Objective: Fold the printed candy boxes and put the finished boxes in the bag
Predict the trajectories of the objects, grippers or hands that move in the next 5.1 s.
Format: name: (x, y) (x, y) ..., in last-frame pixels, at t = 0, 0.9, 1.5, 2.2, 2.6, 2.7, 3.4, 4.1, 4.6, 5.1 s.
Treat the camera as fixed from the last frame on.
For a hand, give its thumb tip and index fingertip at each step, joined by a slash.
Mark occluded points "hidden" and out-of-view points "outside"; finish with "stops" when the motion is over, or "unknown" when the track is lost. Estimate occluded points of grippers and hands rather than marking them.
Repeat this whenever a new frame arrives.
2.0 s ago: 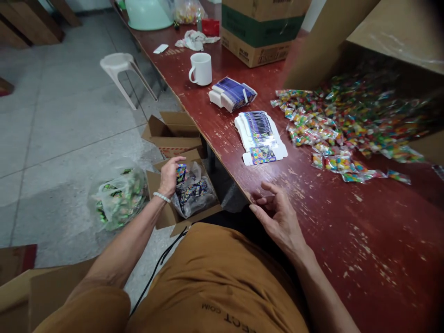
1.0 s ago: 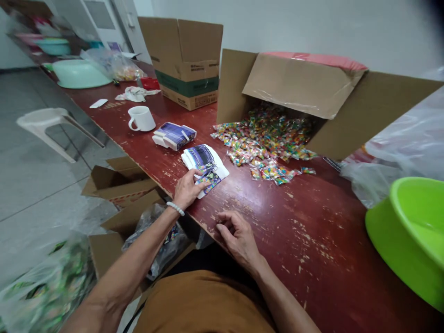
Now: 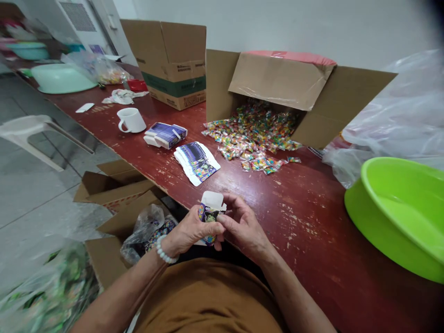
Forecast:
purple printed candy box: (210, 218) (219, 220) (216, 222) (221, 221) (192, 250) (180, 258) (213, 227) (216, 231) (217, 227) (216, 227)
small clear candy packet: hidden hidden hidden hidden (278, 166) (278, 167) (223, 215) hidden hidden hidden
left hand: (228, 228)/(224, 227) (222, 208)/(221, 207) (216, 195)/(232, 205) (224, 209)/(227, 205) (189, 249)/(196, 235) (178, 260)/(184, 251) (217, 237)/(223, 220) (221, 243)/(230, 222) (221, 239)/(227, 217) (223, 237)/(227, 213)
right hand: (216, 215)/(217, 200) (228, 203)/(230, 199) (222, 205)/(220, 206) (243, 184)/(240, 180) (277, 165)/(278, 161) (278, 170)/(279, 165) (229, 216)/(221, 216) (229, 217)/(222, 207) (227, 214)/(228, 212) (222, 215)/(225, 208)

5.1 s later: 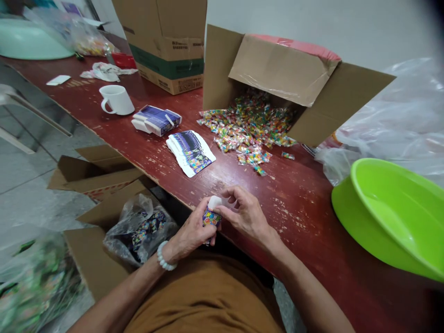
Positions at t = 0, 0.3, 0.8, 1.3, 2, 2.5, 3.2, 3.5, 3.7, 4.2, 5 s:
purple printed candy box: (211, 220) (212, 221) (220, 222) (207, 221) (203, 224) (200, 222) hidden hidden hidden hidden hidden
purple printed candy box: (200, 162) (200, 162) (200, 162) (200, 162) (200, 162) (200, 162) (200, 162) (200, 162) (200, 164) (201, 168) (217, 223)
left hand: (217, 230)/(221, 206) (220, 231)/(222, 211) (219, 236)/(230, 215) (212, 200)/(219, 210) (201, 193)/(221, 195) (206, 199)/(216, 195) (130, 206)/(130, 201) (194, 177)/(188, 165) (200, 173)/(191, 162) (201, 180)/(193, 162) (214, 241)/(230, 239)
right hand: (217, 208)/(220, 201) (221, 204)/(221, 208) (216, 226)/(215, 209) (214, 208)/(212, 201) (207, 208)/(212, 209) (199, 234)/(203, 209) (206, 214)/(208, 197) (207, 213)/(205, 203) (208, 210)/(206, 202) (219, 195)/(224, 182) (216, 219)/(221, 178)

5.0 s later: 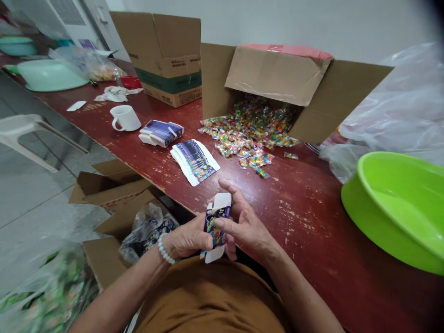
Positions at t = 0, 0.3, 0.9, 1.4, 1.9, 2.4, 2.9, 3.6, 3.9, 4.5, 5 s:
purple printed candy box: (217, 227) (213, 216) (220, 214) (217, 224) (216, 218) (214, 220) (212, 241) (199, 224) (205, 224) (207, 229) (205, 227)
small clear candy packet: (262, 172) (262, 172) (262, 172) (262, 172) (262, 172) (262, 172) (260, 170) (217, 210) (212, 212) hidden hidden
left hand: (214, 245)/(232, 242) (229, 218)/(228, 218) (220, 211)/(215, 196) (219, 209)/(209, 198) (213, 193)/(228, 200) (214, 197)/(226, 198) (216, 231)/(218, 229) (209, 227)/(209, 220) (221, 227)/(218, 216) (210, 204)/(221, 212) (205, 199)/(223, 202)
right hand: (216, 223)/(221, 183) (220, 208)/(216, 205) (229, 200)/(226, 199) (225, 204)/(226, 207) (220, 202)/(220, 203) (221, 205)/(222, 212) (263, 170)/(264, 169) (223, 208)/(216, 207) (217, 209)/(215, 199) (214, 213)/(215, 214) (213, 211)/(211, 216)

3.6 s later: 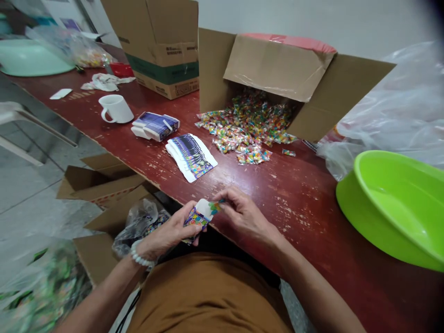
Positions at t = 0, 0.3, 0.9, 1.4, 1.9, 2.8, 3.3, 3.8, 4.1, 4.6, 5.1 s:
purple printed candy box: (196, 222) (203, 221) (205, 227) (203, 225) (156, 216) hidden hidden hidden hidden hidden hidden
purple printed candy box: (201, 168) (201, 168) (201, 168) (201, 168) (201, 168) (201, 167) (212, 188) (207, 217) (207, 210) (218, 209) (214, 222)
left hand: (206, 225)/(207, 218) (219, 225)/(216, 214) (208, 202)/(219, 209) (202, 196)/(220, 199) (159, 205)/(164, 200) (200, 176)/(192, 166) (208, 191)/(198, 189) (215, 232)/(220, 234) (223, 218)/(221, 216) (217, 211)/(215, 195) (217, 203)/(215, 193)
right hand: (221, 205)/(214, 204) (216, 206)/(213, 197) (212, 211)/(212, 212) (211, 209)/(209, 214) (211, 218)/(212, 197) (222, 210)/(219, 208) (228, 192)/(232, 183) unknown

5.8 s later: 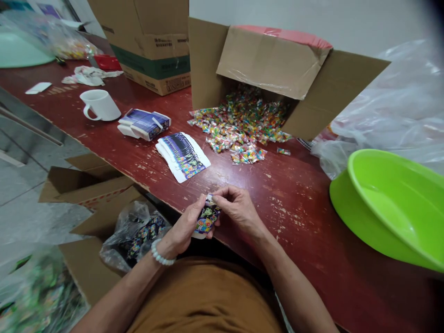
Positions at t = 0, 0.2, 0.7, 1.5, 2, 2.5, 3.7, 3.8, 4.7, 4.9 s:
purple printed candy box: (207, 218) (204, 221) (191, 244) (196, 223) (192, 234) (188, 238) hidden hidden hidden hidden
purple printed candy box: (193, 167) (193, 167) (193, 167) (193, 167) (193, 167) (193, 167) (193, 167) (193, 167) (200, 204) (203, 217)
small clear candy packet: hidden hidden (253, 156) (207, 205) hidden hidden hidden hidden hidden hidden
left hand: (207, 194)/(221, 215) (205, 193)/(218, 194) (191, 240)/(192, 234) (204, 230)/(209, 215) (197, 208)/(211, 215) (191, 201)/(212, 205) (107, 218)/(108, 212) (110, 209)/(110, 202) unknown
right hand: (212, 196)/(214, 200) (210, 209)/(206, 209) (250, 159)/(248, 154) (210, 200)/(211, 196) (212, 209)/(208, 198) (204, 218)/(199, 220) (213, 221)/(213, 209) (212, 220)/(213, 209) (221, 201)/(224, 191) (217, 199)/(216, 193)

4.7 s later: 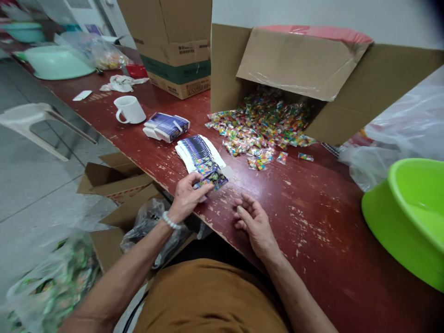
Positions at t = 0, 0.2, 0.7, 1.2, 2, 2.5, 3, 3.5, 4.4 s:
purple printed candy box: (217, 209) (220, 222) (219, 228) (228, 219) (225, 231) (223, 227) (221, 214) (211, 209) (227, 225)
small clear candy packet: hidden hidden hidden hidden hidden hidden hidden (253, 170) (242, 203)
right hand: (237, 207)/(240, 196) (234, 204)/(232, 198) (227, 230)/(228, 202) (236, 210)/(243, 197) (237, 211)/(237, 212) (230, 209)/(228, 209) (235, 197)/(230, 187) (254, 174)/(250, 169) (247, 194)/(249, 193)

